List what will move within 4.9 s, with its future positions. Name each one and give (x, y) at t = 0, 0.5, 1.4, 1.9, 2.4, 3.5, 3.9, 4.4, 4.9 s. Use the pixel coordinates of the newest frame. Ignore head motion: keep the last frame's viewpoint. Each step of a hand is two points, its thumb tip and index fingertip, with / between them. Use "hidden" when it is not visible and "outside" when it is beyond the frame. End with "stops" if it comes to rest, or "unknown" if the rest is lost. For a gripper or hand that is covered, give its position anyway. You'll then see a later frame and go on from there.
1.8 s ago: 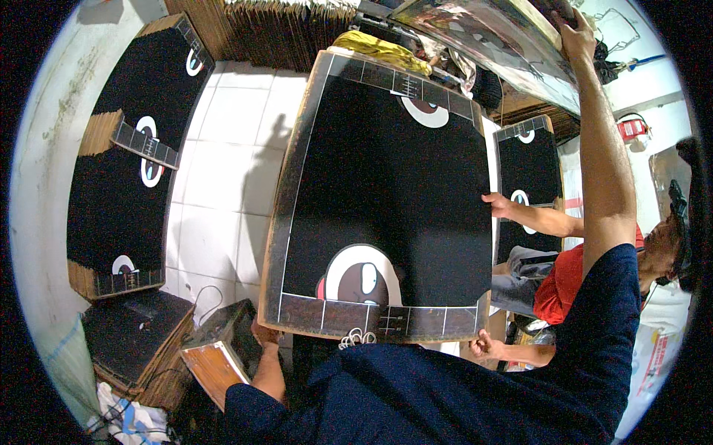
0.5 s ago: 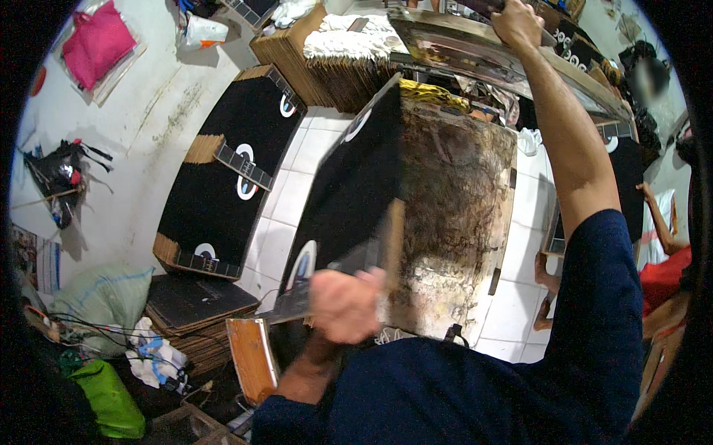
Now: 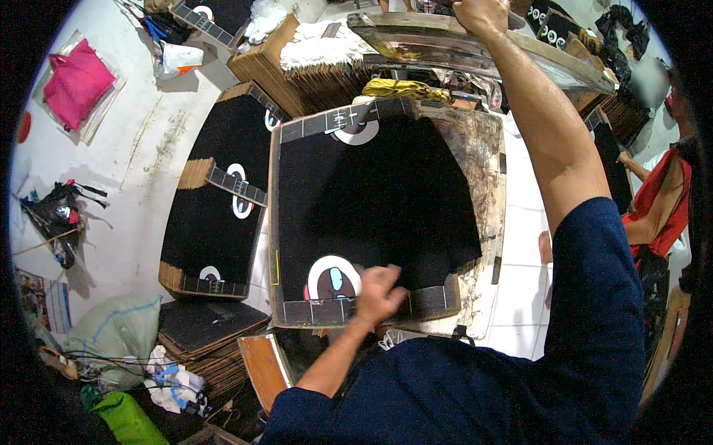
board with black eye-print fabric: (368, 211) (370, 209) (413, 219) (413, 221) (411, 213) (405, 210) stops
hinged screen-printing frame: (474, 50) (480, 54) (450, 52) (457, 62) (474, 54) (456, 162) stops
ink-stained squeegee: (479, 9) hidden hidden hidden hidden (444, 111) (445, 151) (444, 133) (442, 156)
left hand: (396, 293)/(390, 276) (269, 284)/(278, 292) (309, 275)/(302, 278) (315, 275)/(299, 273) (322, 244)/(304, 241) (394, 227)/(367, 193) unknown
right hand: (459, 1)/outside outside outside outside outside (441, 116)/(445, 106) (443, 153)/(447, 142) (444, 138)/(446, 127) (445, 161)/(443, 150)

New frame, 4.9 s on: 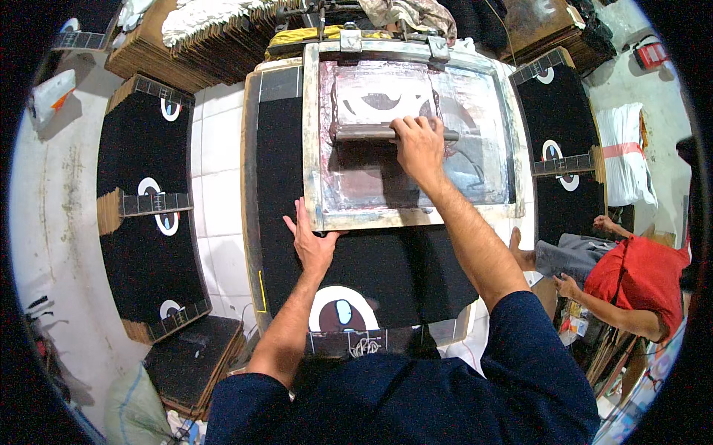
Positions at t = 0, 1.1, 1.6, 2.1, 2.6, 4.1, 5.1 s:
board with black eye-print fabric: (362, 240) (362, 240) (362, 240) (362, 240) (384, 188) (470, 414) (470, 414)
board with black eye-print fabric: hidden hidden hidden hidden hidden (205, 292) (313, 239)
hinged screen-printing frame: (417, 136) (411, 136) (419, 137) (456, 28) outside outside outside
ink-stained squeegee: (396, 133) (391, 110) (417, 168) outside outside outside outside
left hand: (343, 227)/(300, 198) (338, 231)/(301, 200) (337, 226)/(292, 189) (236, 174)/(192, 142) (285, 309)/(291, 311) (181, 282)/(183, 290) (414, 328)/(418, 310)
right hand: (399, 139)/(396, 126) (397, 115)/(394, 100) (420, 185)/(419, 160) outside outside outside unknown

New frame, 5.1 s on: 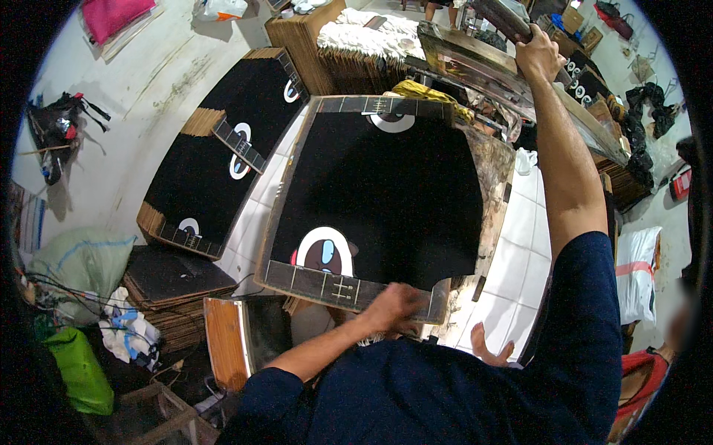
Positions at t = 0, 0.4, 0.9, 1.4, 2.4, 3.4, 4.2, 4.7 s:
board with black eye-print fabric: (373, 202) (376, 200) (411, 212) (403, 229) (409, 216) (400, 232) stops
hinged screen-printing frame: (513, 89) (518, 89) (517, 91) (510, 94) (515, 91) (464, 172) stops
ink-stained squeegee: (510, 22) (526, 31) hidden hidden hidden (466, 130) (466, 135) (455, 171)
left hand: (410, 314)/(422, 293) (263, 237)/(261, 244) (285, 239)/(290, 252) (294, 257)/(286, 254) (320, 232)/(296, 219) (392, 222)/(375, 182) stops
right hand: (520, 39)/(529, 25) (532, 45)/(540, 30) (532, 40)/(540, 33) (532, 42)/(539, 33) (531, 55)/(533, 42) (466, 136)/(470, 125) (464, 143)/(469, 129) (459, 176)/(459, 167)

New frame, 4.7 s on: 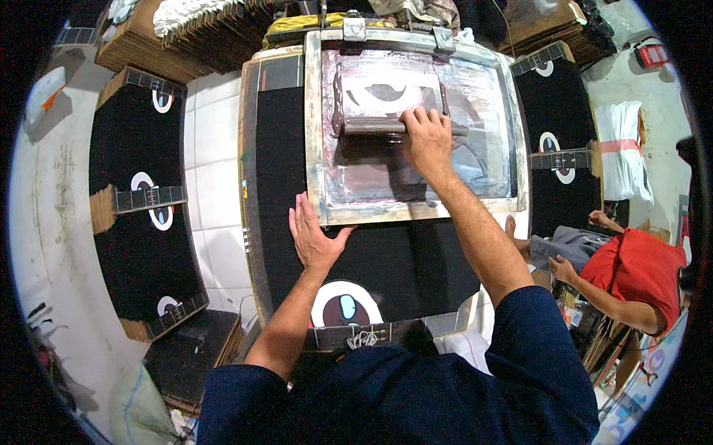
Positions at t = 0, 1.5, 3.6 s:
hinged screen-printing frame: (414, 128) (421, 132) outside
left hand: (349, 225)/(304, 195) (341, 223)/(300, 189) (198, 276)/(201, 286)
right hand: (411, 132)/(406, 121) (415, 150)/(411, 126) unknown

